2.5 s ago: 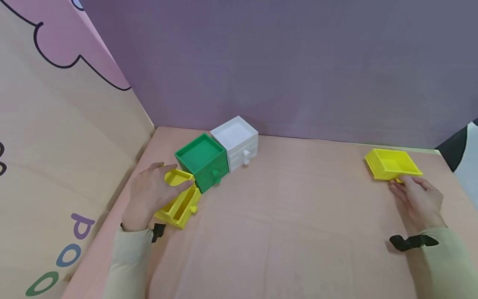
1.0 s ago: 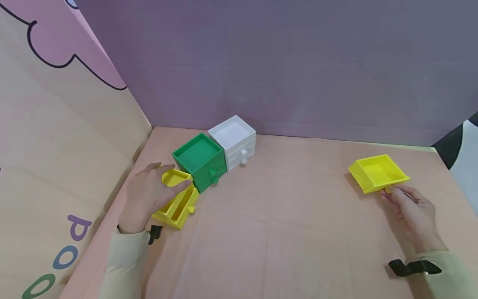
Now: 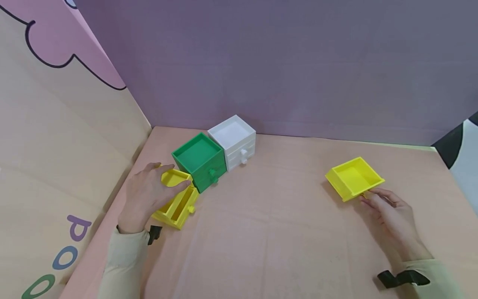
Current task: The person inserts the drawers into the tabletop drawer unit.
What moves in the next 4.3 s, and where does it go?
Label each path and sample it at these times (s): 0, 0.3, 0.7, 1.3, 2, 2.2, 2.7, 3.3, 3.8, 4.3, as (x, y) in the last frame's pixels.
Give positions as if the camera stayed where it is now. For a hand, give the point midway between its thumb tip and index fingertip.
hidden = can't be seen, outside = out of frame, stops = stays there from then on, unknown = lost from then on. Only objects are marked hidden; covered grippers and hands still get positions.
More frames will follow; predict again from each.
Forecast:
yellow plastic drawer: (355, 179) (346, 180) (339, 182) (326, 184) (307, 193) (301, 196) (291, 202) (285, 203) (275, 205) (267, 206)
right hand: (370, 189) (363, 190) (356, 192) (343, 195) (325, 202) (320, 205) (311, 208) (305, 210) (296, 211) (288, 212)

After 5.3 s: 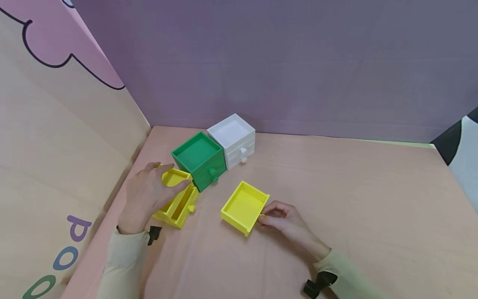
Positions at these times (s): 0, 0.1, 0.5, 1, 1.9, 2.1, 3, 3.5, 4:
yellow plastic drawer: (245, 208) (242, 208) (232, 210) (222, 210) (204, 209) (201, 207) (196, 206) (194, 208) (191, 206)
right hand: (268, 214) (265, 215) (256, 215) (247, 214) (230, 213) (227, 212) (221, 212) (219, 212) (218, 208)

